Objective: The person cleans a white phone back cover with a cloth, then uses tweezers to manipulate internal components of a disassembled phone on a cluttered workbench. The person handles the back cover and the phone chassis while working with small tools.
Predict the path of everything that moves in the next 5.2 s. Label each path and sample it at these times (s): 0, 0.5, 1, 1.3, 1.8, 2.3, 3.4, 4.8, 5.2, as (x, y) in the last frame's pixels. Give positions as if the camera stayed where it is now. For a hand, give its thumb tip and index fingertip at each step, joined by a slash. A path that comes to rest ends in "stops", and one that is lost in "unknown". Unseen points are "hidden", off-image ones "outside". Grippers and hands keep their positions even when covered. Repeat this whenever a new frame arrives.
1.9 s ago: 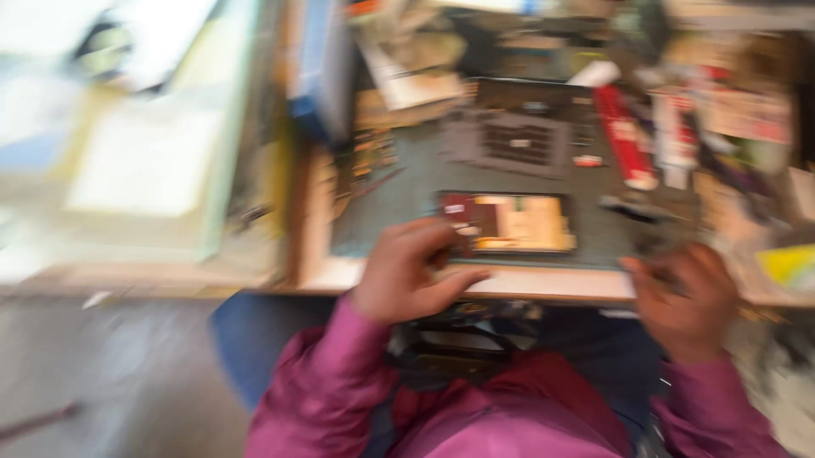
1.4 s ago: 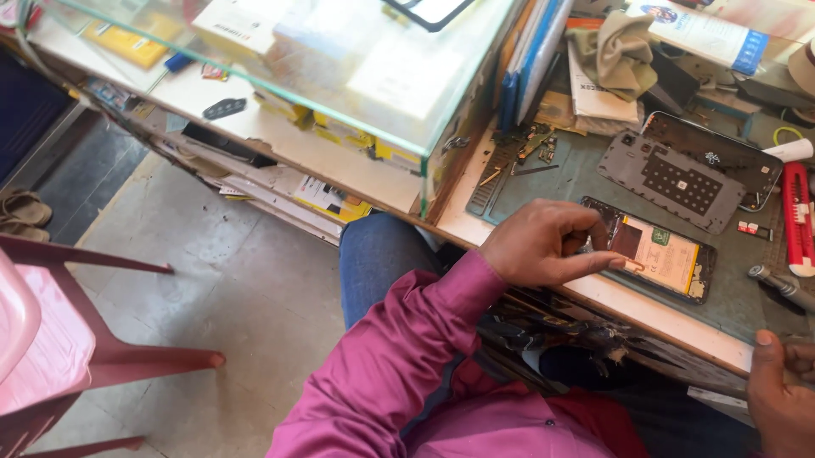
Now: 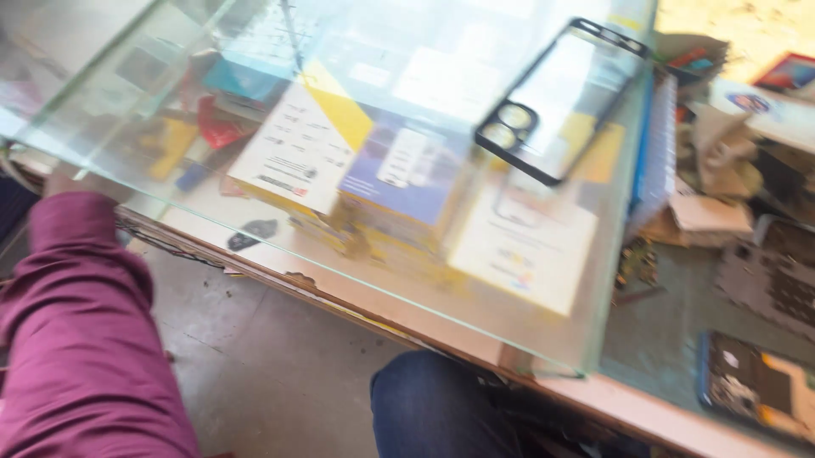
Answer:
open phone chassis with yellow battery: (779, 392) (779, 392) (779, 392) (779, 392) (779, 392) (784, 444) (776, 440) stops
left hand: (128, 133)/(119, 127) (232, 101)/(229, 97) (218, 271)/(211, 277) outside outside outside outside outside outside

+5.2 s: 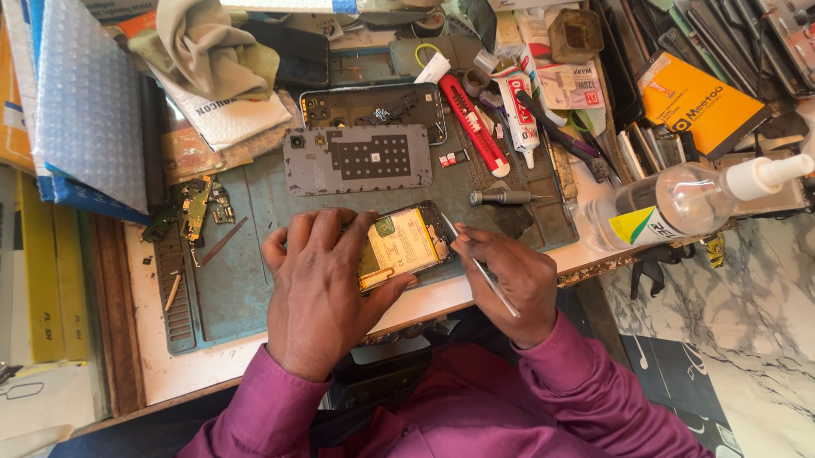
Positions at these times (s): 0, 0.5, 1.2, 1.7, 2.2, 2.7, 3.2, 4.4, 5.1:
metal tweezers: (481, 267) (493, 262) (484, 265) (487, 261) (480, 268) (487, 261) (488, 262) (486, 250) (519, 238)
right hand: (461, 247)/(468, 244) (467, 250)/(475, 238) (464, 252)/(472, 245) (460, 248)/(469, 236) (460, 247)/(469, 244) (462, 245)/(470, 239) (461, 246)/(471, 238) (460, 234)/(468, 226) (482, 231)/(488, 223)

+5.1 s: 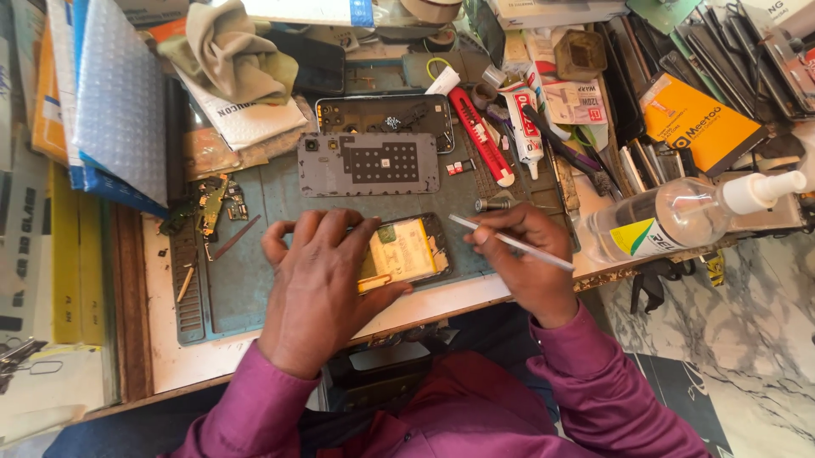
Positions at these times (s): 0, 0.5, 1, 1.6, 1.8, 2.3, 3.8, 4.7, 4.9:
metal tweezers: (512, 242) (485, 261) (471, 273) (479, 263) (484, 258) (489, 250) (481, 251) (479, 260) (474, 266)
open phone chassis with yellow battery: (373, 254) (365, 263) stops
left hand: (405, 289)/(371, 220) (388, 299)/(364, 228) stops
right hand: (476, 235)/(482, 227) (456, 251)/(464, 245) (445, 254)/(456, 252) (451, 249)/(459, 246) (453, 247)/(463, 244) (454, 245)/(463, 239) (446, 243)/(451, 239) (447, 248)/(460, 247) (446, 250)/(460, 251)

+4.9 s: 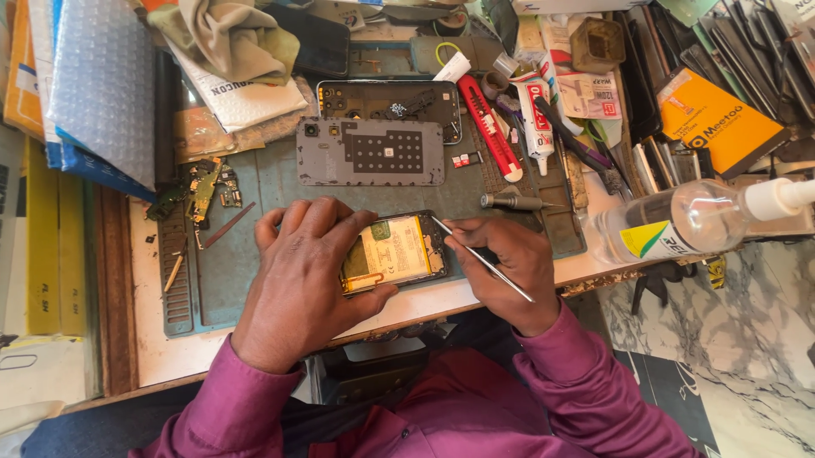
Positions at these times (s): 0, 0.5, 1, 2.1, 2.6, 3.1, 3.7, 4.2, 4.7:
right hand: (454, 242)/(470, 243) (453, 239)/(468, 235) (448, 244)/(459, 237) (451, 243)/(462, 236) (457, 241)/(470, 231) (446, 241)/(457, 236) (452, 253)/(465, 251) (448, 241)/(457, 230) (447, 243)/(461, 241)

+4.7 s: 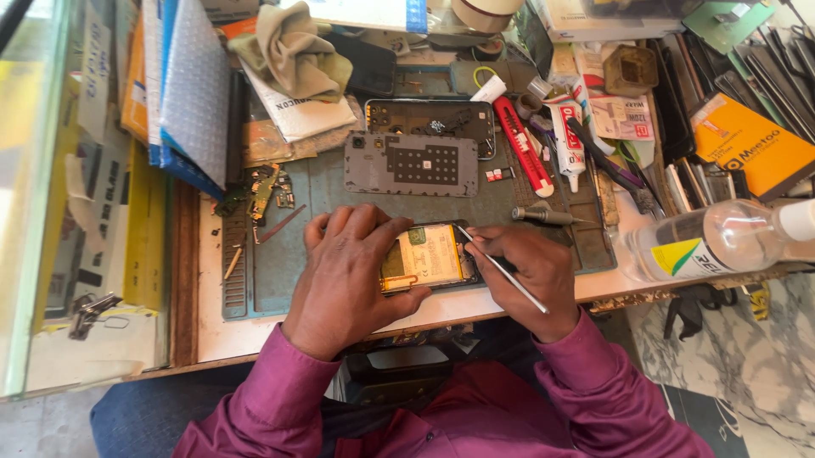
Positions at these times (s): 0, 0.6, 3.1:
metal tweezers: (502, 270) (527, 284) (537, 291)
left hand: (425, 294)/(406, 224) (431, 293)/(408, 215) outside
right hand: (472, 249)/(486, 247) (493, 259)/(511, 258) (499, 282)/(515, 268)

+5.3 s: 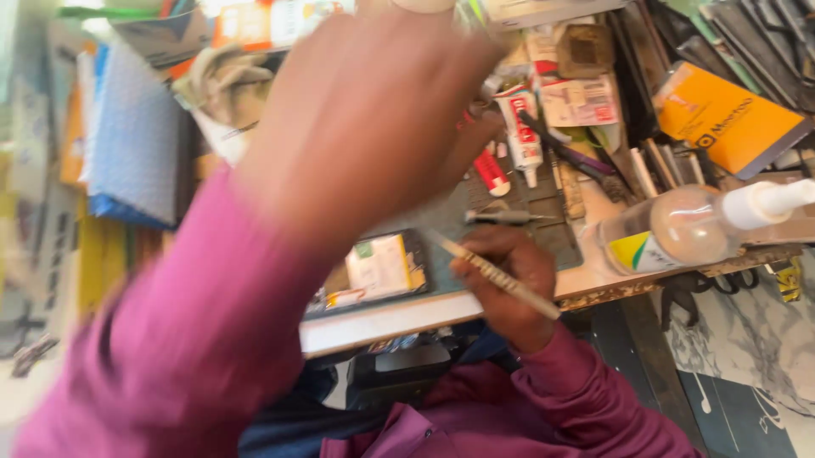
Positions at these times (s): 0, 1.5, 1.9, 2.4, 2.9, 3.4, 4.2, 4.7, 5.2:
metal tweezers: (497, 276) (442, 263) (440, 262) (464, 277) (449, 306) (480, 258) (481, 292) (478, 299) (473, 296)
open phone chassis with yellow battery: (363, 271) (356, 269) (344, 275) (320, 283) (320, 283) (320, 283) (323, 289) (323, 282) (324, 277)
left hand: (493, 122)/(498, 39) (336, 314)/(298, 259) (334, 316)/(296, 258) (343, 320)/(308, 262) (365, 323)/(354, 324) (350, 403)/(307, 395) (337, 322)/(289, 270) (317, 312)/(277, 250) (313, 307)/(254, 249)
right hand: (459, 264)/(471, 247) (409, 254)/(418, 243) (405, 254)/(412, 247) (425, 277)/(428, 266) (425, 330)/(421, 309) (461, 259)/(457, 244) (449, 298)/(446, 282) (448, 308)/(448, 298) (442, 310)/(443, 299)

